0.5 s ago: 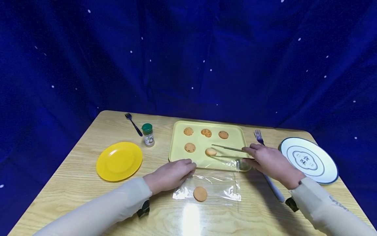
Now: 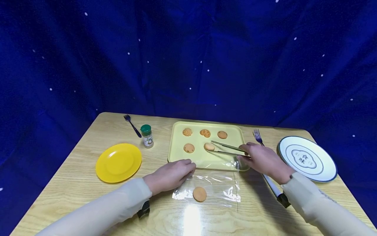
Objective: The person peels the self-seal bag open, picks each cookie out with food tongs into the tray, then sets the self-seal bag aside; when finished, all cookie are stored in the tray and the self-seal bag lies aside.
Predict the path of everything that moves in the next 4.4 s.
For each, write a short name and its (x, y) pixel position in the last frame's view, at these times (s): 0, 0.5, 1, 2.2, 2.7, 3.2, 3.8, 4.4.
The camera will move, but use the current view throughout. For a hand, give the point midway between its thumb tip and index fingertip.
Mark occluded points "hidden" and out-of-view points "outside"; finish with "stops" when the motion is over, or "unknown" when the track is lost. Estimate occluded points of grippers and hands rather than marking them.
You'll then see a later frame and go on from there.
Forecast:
metal food tongs: (236, 151) (236, 150) (267, 161) (233, 187) (263, 179) (268, 155) (254, 149) (252, 157)
round golden cookie: (200, 194) (200, 194) (200, 194) (199, 192) (228, 178) (237, 148) (228, 143) (226, 149)
right hand: (237, 154) (239, 152) (278, 166) (242, 186) (274, 181) (276, 162) (261, 154) (259, 161)

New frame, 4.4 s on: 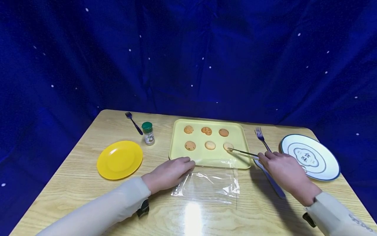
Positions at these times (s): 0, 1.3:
metal food tongs: (253, 155) (320, 202)
right hand: (261, 159) (319, 202)

